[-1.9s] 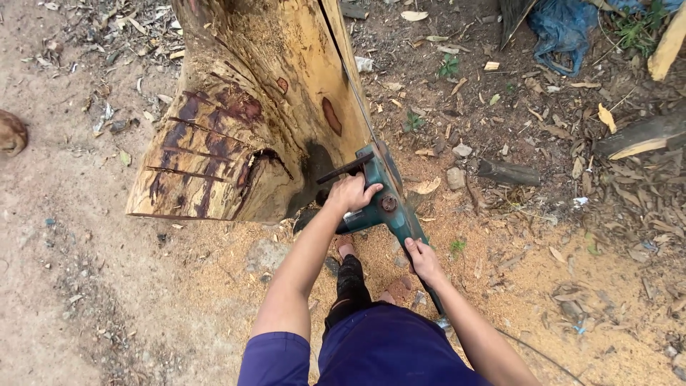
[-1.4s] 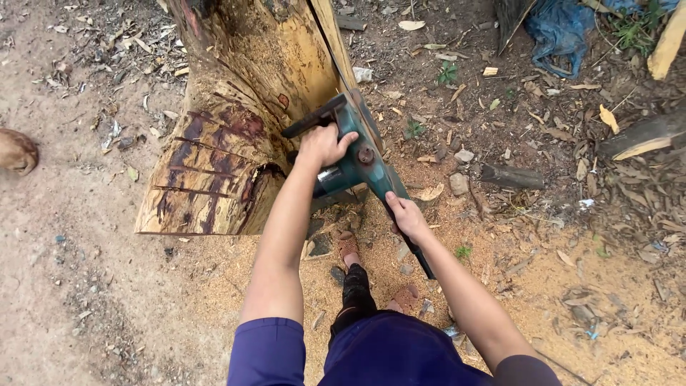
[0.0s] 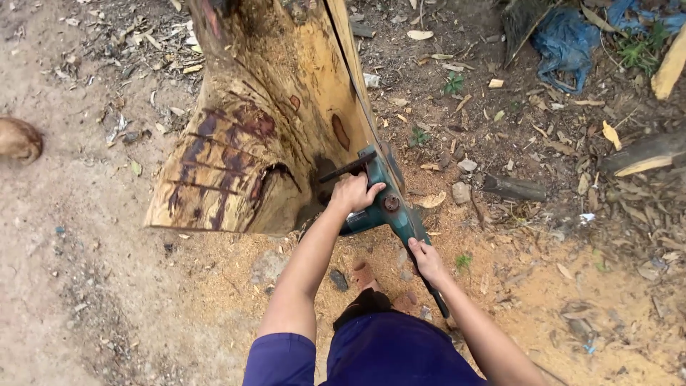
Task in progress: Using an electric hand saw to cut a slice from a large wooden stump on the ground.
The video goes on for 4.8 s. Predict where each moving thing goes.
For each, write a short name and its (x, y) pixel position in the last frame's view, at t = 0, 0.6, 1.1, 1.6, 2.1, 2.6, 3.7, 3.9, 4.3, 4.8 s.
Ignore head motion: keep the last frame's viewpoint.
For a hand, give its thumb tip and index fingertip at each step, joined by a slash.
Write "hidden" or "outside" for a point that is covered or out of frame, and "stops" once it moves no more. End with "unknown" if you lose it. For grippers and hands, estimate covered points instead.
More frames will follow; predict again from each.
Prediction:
teal electric chainsaw: (387, 193) (371, 146) (379, 162) (389, 184) (392, 190) (394, 197) (392, 211) (392, 206) (391, 202) (373, 155)
left hand: (384, 186)/(364, 187) (366, 128)/(350, 134) (375, 149)/(359, 153) (385, 174)/(369, 176) (388, 183)/(372, 183) (388, 188)/(373, 188) (387, 200)/(370, 205) (385, 197)/(370, 197) (383, 193)/(372, 192) (369, 144)/(355, 149)
right hand: (413, 239)/(410, 259) (398, 188)/(394, 211) (404, 203)/(400, 226) (413, 221)/(407, 246) (417, 229)/(411, 254) (419, 234)/(412, 260) (415, 253)/(414, 258) (415, 245)/(421, 263) (414, 239)/(421, 247) (393, 193)/(398, 180)

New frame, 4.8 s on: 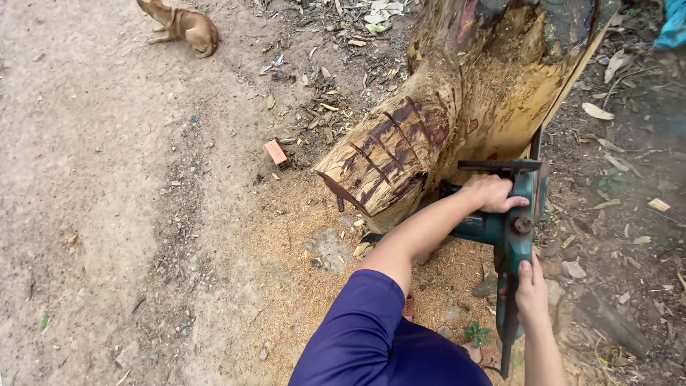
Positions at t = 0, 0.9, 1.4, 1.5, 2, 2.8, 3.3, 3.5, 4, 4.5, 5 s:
teal electric chainsaw: (522, 214) (517, 233) (513, 250) (511, 254) (509, 263) (503, 274) (501, 281) (501, 283) (502, 286) (516, 230) (513, 235)
left hand: (530, 203)/(503, 197) (525, 221)/(498, 213) (521, 240)/(498, 229) (520, 243)/(497, 232) (518, 252)/(492, 241) (510, 264)/(484, 252) (507, 273)/(479, 260) (507, 275)/(479, 262) (507, 275)/(480, 263) (521, 218)/(493, 210) (516, 224)/(489, 217)
right hand: (524, 263)/(531, 251) (492, 285)/(522, 261) (487, 300)/(511, 280) (489, 306)/(511, 282) (489, 315)/(507, 287) (487, 327)/(513, 301) (484, 330)/(511, 305) (484, 333)/(511, 308) (489, 339)/(513, 312) (504, 285)/(529, 257) (500, 288)/(525, 260)

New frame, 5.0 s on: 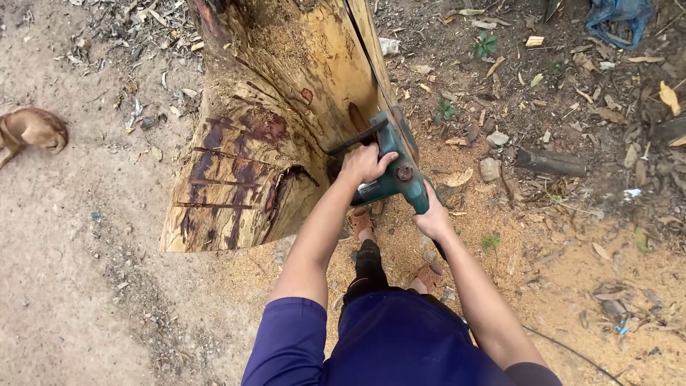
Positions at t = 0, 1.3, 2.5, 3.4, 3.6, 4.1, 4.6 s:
teal electric chainsaw: (400, 163) (415, 198) (422, 212) (405, 174) (408, 181) (413, 190) (416, 195)
left hand: (395, 154)/(376, 157) (411, 190)/(392, 192) (418, 204)/(399, 207) (402, 163)/(383, 169) (404, 170)/(386, 176) (410, 180)/(391, 185) (413, 186)/(394, 191)
right hand: (411, 217)/(422, 178) (425, 249)/(434, 212) (426, 261)/(441, 226) (416, 227)/(426, 189) (418, 232)/(428, 195) (424, 241)/(433, 204) (425, 245)/(435, 210)

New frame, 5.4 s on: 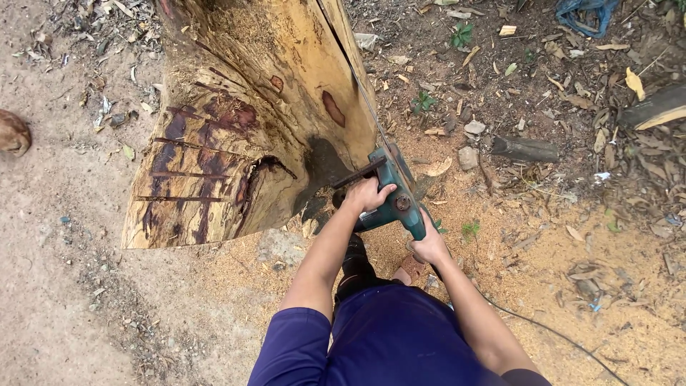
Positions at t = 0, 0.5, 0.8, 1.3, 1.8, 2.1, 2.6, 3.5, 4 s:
teal electric chainsaw: (398, 194) (390, 181) (383, 163) (381, 156) (390, 175) (394, 180) (398, 188) (404, 200) (405, 202)
left hand: (394, 185)/(378, 191) (387, 173)/(369, 180) (381, 152)/(362, 162) (376, 145)/(359, 155) (387, 163)/(370, 171) (391, 170)/(374, 178) (395, 179)/(378, 186) (400, 191)/(383, 198) (401, 192)/(384, 198)
right hand: (408, 242)/(418, 207) (403, 215)/(413, 197) (395, 198)/(407, 177) (391, 193)/(404, 172) (399, 220)/(411, 187) (403, 225)/(414, 193) (406, 233)/(417, 200) (412, 244)/(422, 212) (412, 248)/(424, 214)

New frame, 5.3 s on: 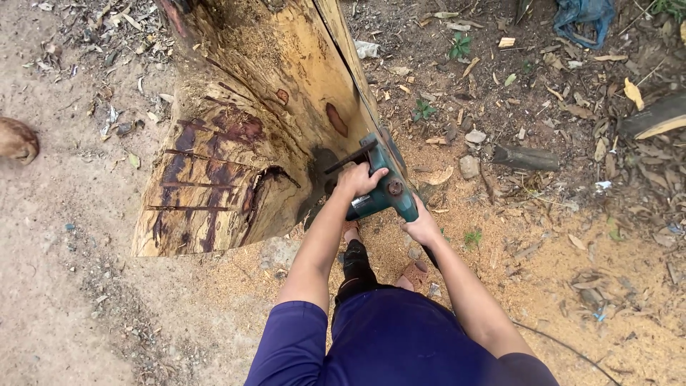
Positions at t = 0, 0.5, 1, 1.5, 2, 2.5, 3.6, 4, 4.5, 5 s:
teal electric chainsaw: (390, 178) (394, 187) (399, 197) (388, 173) (382, 162) (394, 183) (398, 195) (387, 169) (389, 172) (398, 189)
left hand: (388, 169)/(370, 177) (391, 177)/(373, 179) (396, 186)/(377, 188) (386, 162)/(367, 166) (379, 150)/(361, 156) (390, 172)/(372, 176) (396, 184)/(378, 189) (386, 158)/(368, 164) (384, 159)/(367, 165) (394, 178)/(376, 183)
right hand: (399, 227)/(410, 192) (405, 235)/(415, 201) (407, 243)/(418, 209) (398, 222)/(408, 187) (392, 211)/(402, 177) (404, 232)/(413, 198) (408, 243)/(419, 209) (395, 219)/(405, 186) (398, 220)/(407, 188) (406, 238)/(415, 204)

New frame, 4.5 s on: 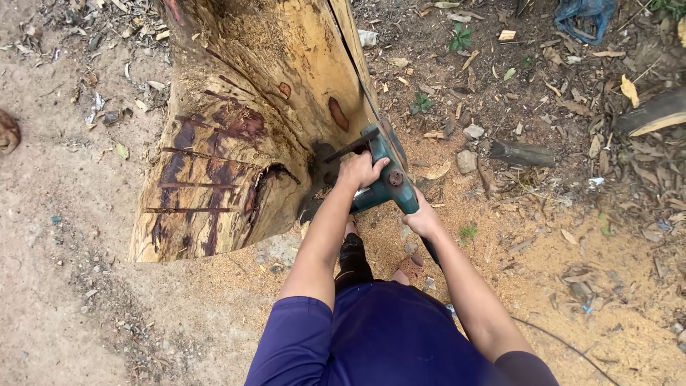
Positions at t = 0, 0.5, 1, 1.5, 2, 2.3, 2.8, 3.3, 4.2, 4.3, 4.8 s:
teal electric chainsaw: (391, 169) (400, 187) (403, 196) (405, 201) (394, 176) (385, 157) (393, 176) (401, 192) (407, 206) stops
left hand: (387, 157)/(369, 163) (396, 177)/(378, 181) (400, 186)/(381, 189) (402, 191)/(384, 194) (391, 164)/(373, 169) (382, 146)/(363, 152) (390, 164)/(372, 169) (397, 181)/(379, 185) (403, 196)/(385, 199) stops
right hand: (400, 219)/(409, 186) (408, 237)/(417, 202) (409, 244)/(420, 210) (413, 249)/(423, 215) (403, 225)/(413, 191) (394, 210)/(404, 176) (401, 226)/(411, 192) (408, 241)/(418, 207) (413, 254)/(425, 220) stops

